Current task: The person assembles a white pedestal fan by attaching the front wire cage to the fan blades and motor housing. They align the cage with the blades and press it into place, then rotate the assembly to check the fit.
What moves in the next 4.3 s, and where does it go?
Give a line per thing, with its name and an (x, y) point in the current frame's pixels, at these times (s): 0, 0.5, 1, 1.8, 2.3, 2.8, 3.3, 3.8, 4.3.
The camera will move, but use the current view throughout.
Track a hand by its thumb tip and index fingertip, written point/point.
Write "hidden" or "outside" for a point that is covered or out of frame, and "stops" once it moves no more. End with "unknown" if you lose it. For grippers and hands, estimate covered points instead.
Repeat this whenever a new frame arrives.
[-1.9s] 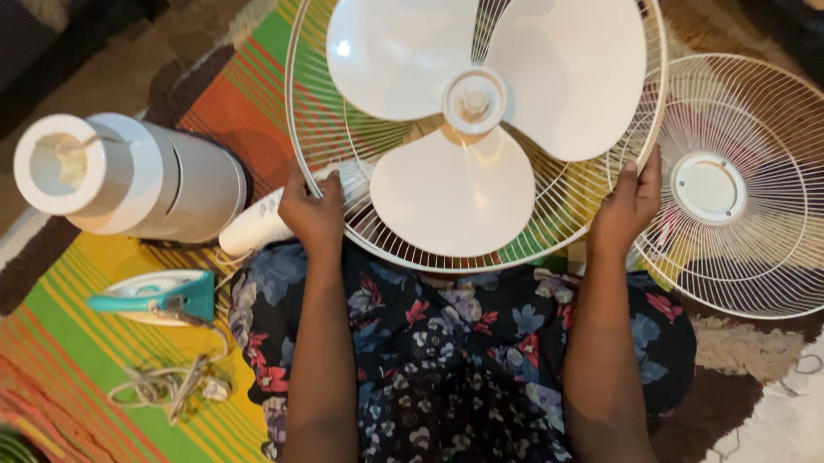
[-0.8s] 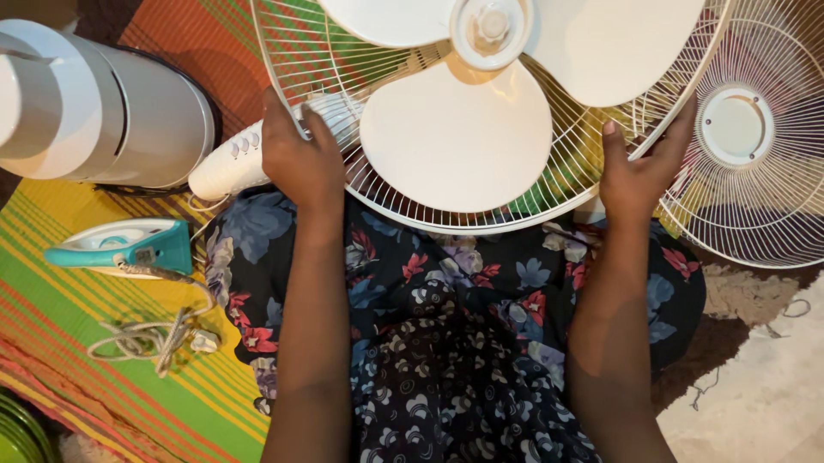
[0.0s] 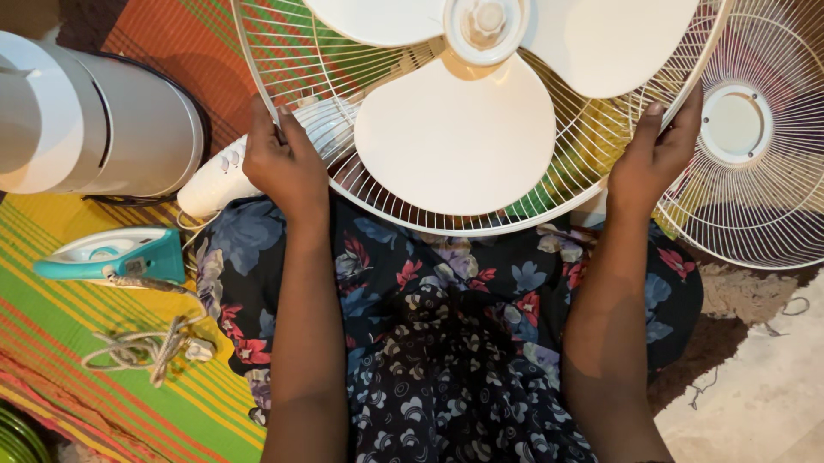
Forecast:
white fan with blades and rear wire cage: (485, 41) (485, 35) (485, 31) (488, 33) (484, 37) (483, 30) (478, 27) stops
left hand: (281, 110)/(256, 89) (275, 105)/(269, 86) (274, 104)/(267, 85) (289, 102)/(264, 74) (270, 97)/(272, 80) (266, 88)/(276, 99) (269, 92)/(269, 75) stops

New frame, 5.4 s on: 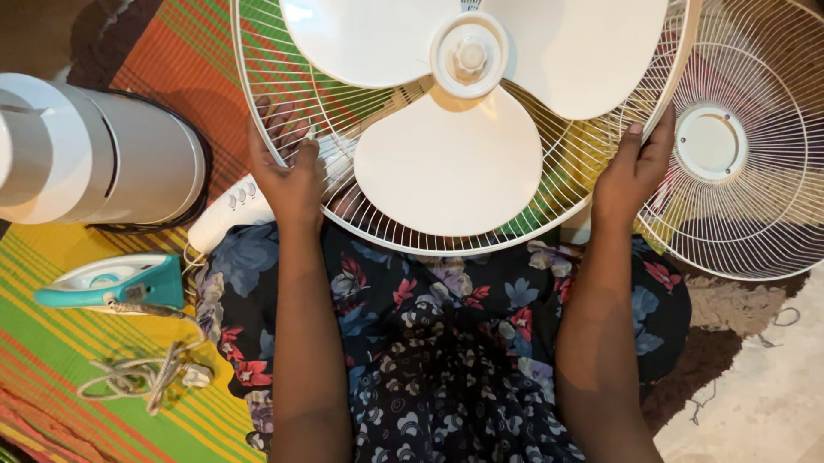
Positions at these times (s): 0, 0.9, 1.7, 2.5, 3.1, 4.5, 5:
white fan with blades and rear wire cage: (467, 62) (469, 73) (468, 73) (465, 62) (481, 103) (469, 119) (469, 128)
left hand: (312, 144)/(265, 99) (314, 144)/(267, 100) (312, 135)/(262, 100) (306, 144)/(261, 106) (312, 150)/(282, 118) (300, 30)/outside (304, 40)/outside
right hand: (637, 125)/(668, 96) (636, 129)/(667, 102) (637, 127)/(668, 96) (651, 95)/(676, 64) (669, 69)/(663, 57) (670, 60)/(656, 59) (680, 8)/(674, 17)

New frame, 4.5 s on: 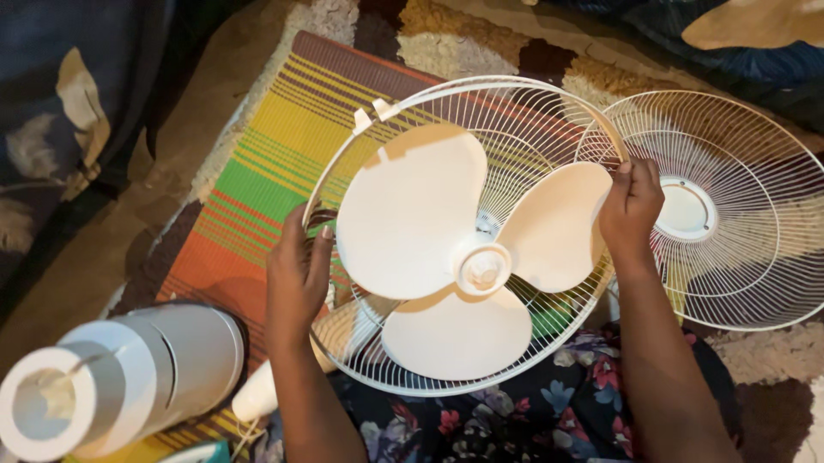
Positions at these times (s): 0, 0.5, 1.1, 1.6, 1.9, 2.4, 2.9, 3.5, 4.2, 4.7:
white fan with blades and rear wire cage: (476, 255) (479, 262) (473, 270) stops
left hand: (327, 231)/(314, 203) (330, 233)/(328, 197) (323, 230)/(331, 200) (319, 229)/(331, 199) (320, 229)/(331, 197) (315, 231)/(327, 202) (313, 234)/(324, 202) stops
right hand: (626, 165)/(614, 164) (617, 134)/(616, 138) (531, 86)/(531, 87) (538, 89)/(536, 90) (536, 91)/(537, 96) (543, 91)/(541, 93) (543, 97)/(539, 90) (566, 113)/(564, 109) (591, 135)/(590, 124) (590, 132)/(585, 128)

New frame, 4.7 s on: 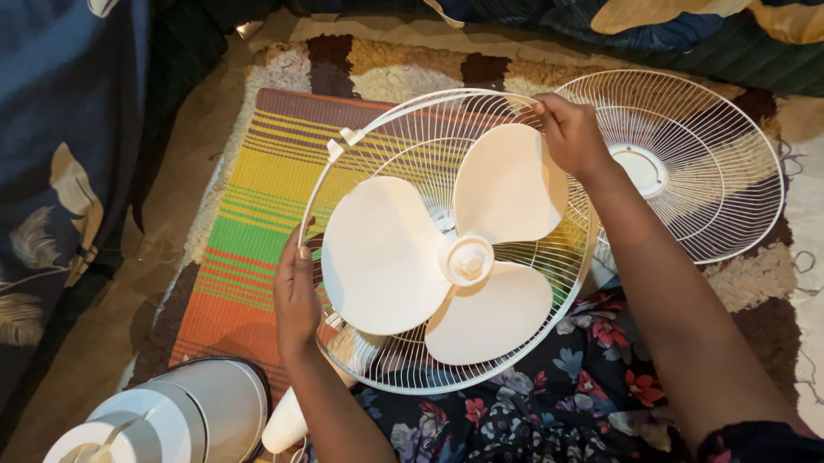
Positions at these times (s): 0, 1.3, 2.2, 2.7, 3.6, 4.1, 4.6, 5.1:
right hand: (536, 106)/(532, 104) (443, 92)/(439, 79) (392, 101)/(401, 104) (382, 121)/(386, 93) (362, 131)/(367, 114) (359, 132)/(365, 112) (351, 136)/(366, 122) (352, 140)/(364, 121)

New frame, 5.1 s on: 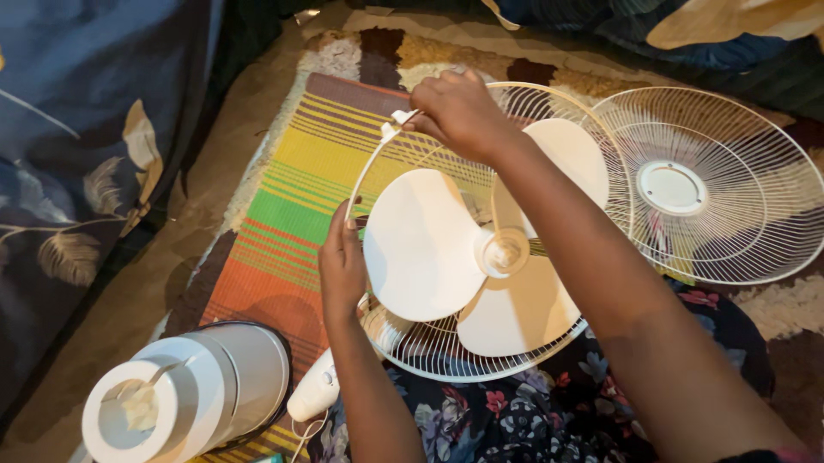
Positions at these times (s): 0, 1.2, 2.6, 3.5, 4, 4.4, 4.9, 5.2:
white fan with blades and rear wire cage: (497, 246) (495, 253) (469, 252) (459, 236) (481, 231) (489, 224) (474, 214) (460, 213)
left hand: (351, 221)/(355, 201) (348, 234)/(350, 216) (630, 304)/(622, 268) (591, 313)/(595, 275) (569, 344)/(575, 318) (567, 336)/(564, 323) (565, 306)/(551, 307) (534, 300)/(529, 299)
right hand: (406, 127)/(419, 111) (581, 127)/(577, 127) (599, 231)/(606, 228) (594, 245)/(600, 230) (608, 241)/(616, 232) (597, 275)/(611, 255) (584, 323)/(588, 324) (584, 338)/(595, 330)

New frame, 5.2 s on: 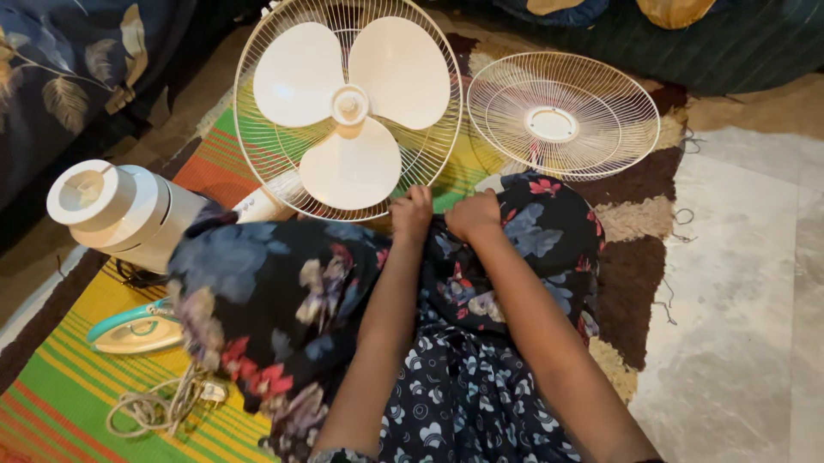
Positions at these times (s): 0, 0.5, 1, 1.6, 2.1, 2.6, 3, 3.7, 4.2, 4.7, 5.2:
white fan with blades and rear wire cage: (349, 107) (345, 99) (348, 105) (346, 100) (354, 119) (343, 107) (349, 108) (353, 125) (361, 133) (366, 139) (354, 136)
left hand: (417, 192)/(412, 191) (401, 192)/(398, 194) (405, 198)/(400, 202) (406, 193)/(399, 198) (407, 217)/(403, 218) (391, 216)/(393, 202) (289, 214)/(266, 211) (316, 235)/(313, 231) (333, 242)/(322, 240) (350, 245)/(342, 245) (361, 248)/(355, 246)
right hand: (446, 213)/(463, 216) (456, 213)/(473, 218) (453, 207)/(471, 208) (447, 238)/(468, 229) (428, 205)/(424, 178) (427, 180)/(424, 168) (429, 174)/(430, 146) (428, 194)/(436, 178) (441, 198)/(445, 196) (447, 203)/(451, 199) (444, 178)/(451, 177)

